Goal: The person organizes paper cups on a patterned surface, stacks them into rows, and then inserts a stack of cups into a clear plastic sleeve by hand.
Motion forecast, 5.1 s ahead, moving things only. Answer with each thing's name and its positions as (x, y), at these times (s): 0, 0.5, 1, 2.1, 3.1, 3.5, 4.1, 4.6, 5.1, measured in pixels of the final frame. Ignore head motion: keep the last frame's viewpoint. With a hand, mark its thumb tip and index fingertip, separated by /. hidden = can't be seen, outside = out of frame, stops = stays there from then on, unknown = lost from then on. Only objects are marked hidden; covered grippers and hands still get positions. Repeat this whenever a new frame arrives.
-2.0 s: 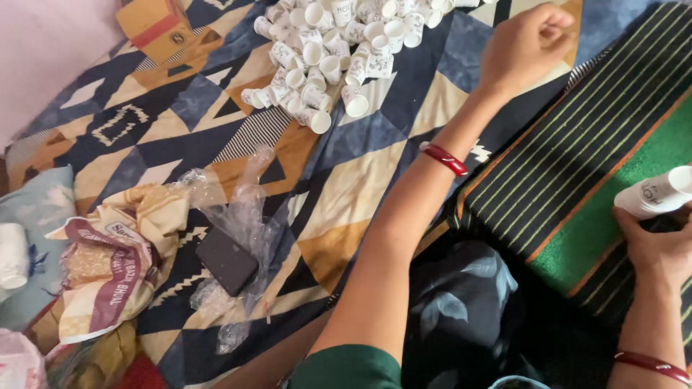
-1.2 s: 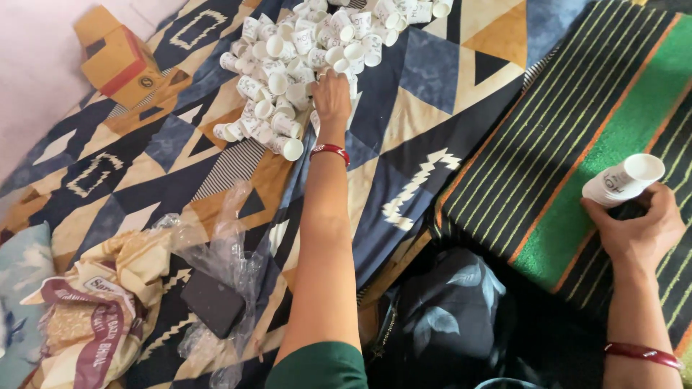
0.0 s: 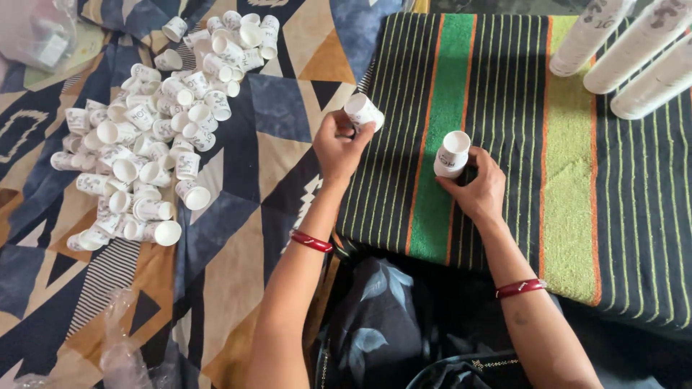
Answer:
white printed paper cup: (364, 112) (392, 116) (455, 132) hidden hidden hidden hidden hidden hidden
white printed paper cup: hidden hidden hidden hidden hidden hidden (207, 156) (361, 129) (447, 124)
left hand: (372, 125)/(354, 116) (397, 123)/(397, 126) (460, 150)/(439, 134) (235, 178)/(221, 210) (205, 193)/(205, 191) (209, 188)/(204, 194) (219, 153)/(205, 143) (356, 127)/(357, 121) (457, 137)/(434, 112)

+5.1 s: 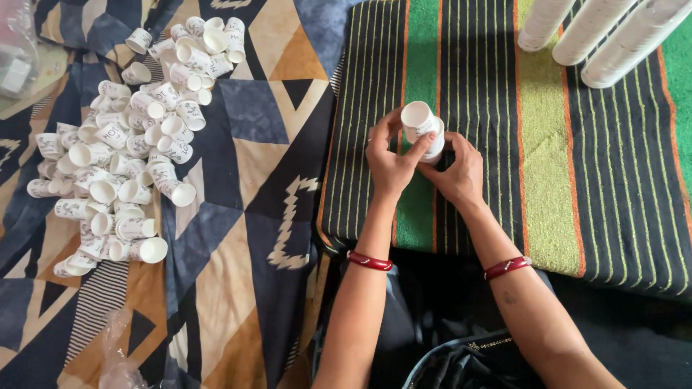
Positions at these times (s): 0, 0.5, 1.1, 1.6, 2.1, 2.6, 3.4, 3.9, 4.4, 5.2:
stack of white paper cups: (431, 147) (426, 150) (430, 147) (441, 154) (444, 150) (444, 153) (433, 148) (434, 150) (432, 147) (437, 146)
white printed paper cup: (419, 121) (427, 133) (434, 134) hidden hidden hidden hidden hidden hidden hidden
white printed paper cup: (178, 192) (178, 192) (178, 192) (141, 224) (141, 222) (191, 191) (409, 140) (423, 145) hidden hidden
left hand: (431, 134)/(405, 110) (438, 144)/(417, 120) (438, 147)/(417, 121) (189, 187)/(155, 206) (183, 192)/(153, 221) (249, 143)/(228, 152) (440, 139)/(414, 107) (444, 145)/(427, 115) (248, 86)/(225, 85) (156, 165)/(127, 164)
right hand: (418, 164)/(440, 139) (420, 166)/(438, 141) (424, 166)/(443, 142) (430, 183)/(450, 166) (434, 180)/(454, 159) (432, 181)/(451, 164) (428, 171)/(446, 152) (430, 170)/(446, 149) (421, 171)/(444, 148) (426, 170)/(450, 142)

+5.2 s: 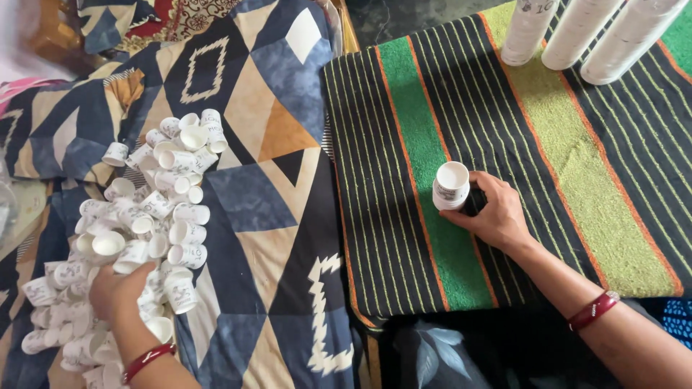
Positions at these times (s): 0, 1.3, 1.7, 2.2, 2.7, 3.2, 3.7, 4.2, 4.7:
stack of white paper cups: (451, 186) (462, 181) (465, 180) (467, 187) (470, 186) (467, 186) (474, 187) (471, 182) (467, 183)
white printed paper cup: (131, 257) (402, 162) (417, 160) (461, 157) (470, 170) (471, 176) (476, 176) hidden hidden
white printed paper cup: (187, 256) (187, 256) (187, 256) (187, 256) (187, 256) (187, 256) (187, 256) (187, 256) (207, 234)
left hand: (154, 265)/(124, 271) (397, 168)/(381, 159) (428, 172)/(400, 164) (476, 172)/(444, 136) (477, 186)/(461, 147) (477, 192)/(468, 154) (483, 193)/(468, 153) (246, 217)/(215, 220) (219, 226)/(213, 231)
right hand: (445, 214)/(464, 180) (455, 212)/(473, 176) (457, 210)/(476, 177) (459, 212)/(475, 180) (458, 209)/(477, 180) (459, 210)/(477, 181) (460, 216)/(479, 188) (466, 216)/(487, 194) (459, 217)/(479, 193)

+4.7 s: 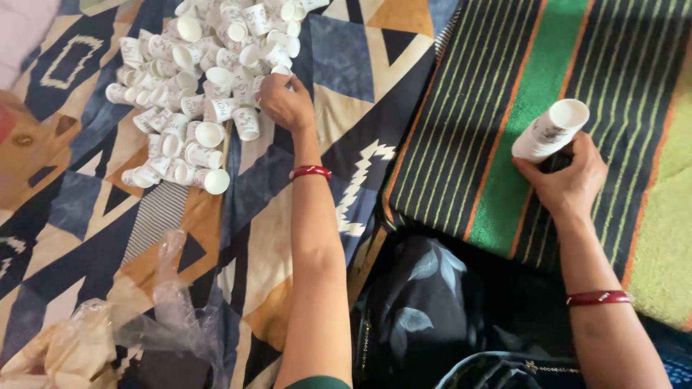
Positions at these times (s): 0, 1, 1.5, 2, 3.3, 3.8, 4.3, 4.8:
stack of white paper cups: (549, 132) (539, 138) (540, 139) (541, 139) (539, 134) (536, 137) (538, 135) (543, 136)
white printed paper cup: (280, 78) (572, 106) (566, 118) hidden hidden hidden hidden hidden
white printed paper cup: (277, 56) (277, 56) (277, 56) (277, 56) (558, 88) (566, 99) (561, 111) (563, 118)
left hand: (293, 76)/(287, 77) (572, 115)/(544, 42) (567, 130)/(553, 60) (310, 74)/(302, 55) (552, 107)/(542, 72) (565, 118)/(556, 80) (557, 129)/(557, 89) (560, 138)/(558, 95)
right hand: (520, 162)/(555, 146) (516, 156)/(552, 138) (520, 158)/(555, 137) (513, 168)/(547, 153) (514, 160)/(551, 132) (513, 159)/(551, 136) (513, 159)/(550, 138) (515, 162)/(553, 141)

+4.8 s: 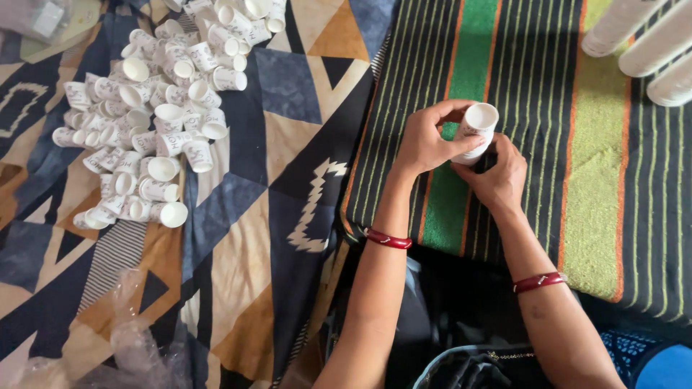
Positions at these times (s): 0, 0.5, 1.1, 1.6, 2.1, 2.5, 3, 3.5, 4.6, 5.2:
stack of white paper cups: (472, 140) (487, 145) (497, 143) (484, 138) (475, 136) (475, 136) (475, 137) (474, 135) (497, 132) (493, 130)
white printed paper cup: (229, 79) (229, 79) (236, 75) (375, 54) (482, 97) (488, 112) (485, 117) (481, 119) hidden hidden
left hand: (482, 140)/(475, 103) (269, 91)/(262, 74) (259, 89)/(257, 78) (384, 60)/(370, 34) (485, 109)/(475, 70) (490, 129)/(489, 87) (489, 132)/(489, 93) (484, 133)/(485, 97) (258, 49)/(220, 39) (251, 58)/(225, 43)
right hand: (454, 166)/(482, 145) (463, 177)/(487, 155) (468, 177)/(494, 155) (461, 167)/(490, 144) (456, 162)/(485, 140) (457, 162)/(485, 145) (457, 163)/(484, 142) (455, 163)/(484, 143) (471, 166)/(497, 145) (464, 161)/(491, 143)

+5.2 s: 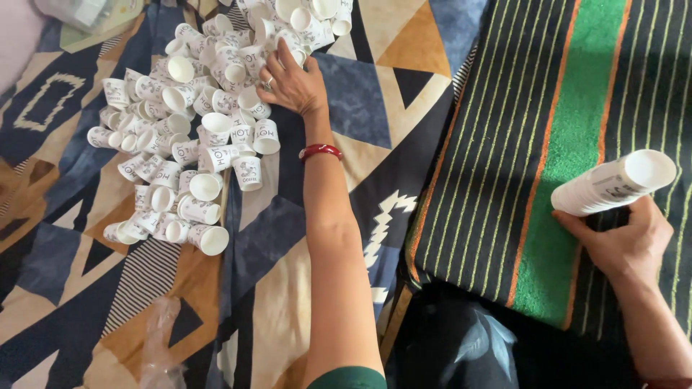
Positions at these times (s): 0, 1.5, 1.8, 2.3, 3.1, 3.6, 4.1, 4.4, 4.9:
stack of white paper cups: (612, 184) (578, 195) (580, 198) (581, 196) (584, 189) (591, 189) (598, 183) (594, 183) (582, 186)
white printed paper cup: (290, 56) (618, 175) (637, 185) (638, 193) hidden hidden hidden hidden hidden
white printed paper cup: hidden (317, 73) (317, 73) (317, 73) (317, 73) (317, 73) (305, 74) (310, 80) (349, 132)
left hand: (306, 59)/(280, 40) (612, 188)/(595, 140) (632, 202)/(632, 152) (630, 209)/(650, 162) (553, 152)/(558, 109) (332, 80)/(305, 81) (323, 71)/(299, 78) (326, 78)/(305, 84) (354, 120)/(329, 124)
right hand: (563, 215)/(606, 199) (553, 224)/(592, 200) (555, 224)/(595, 200) (554, 223)/(595, 200) (548, 224)/(588, 209) (550, 221)/(589, 200) (547, 218)/(586, 196) (548, 215)/(586, 193) (545, 221)/(584, 203)

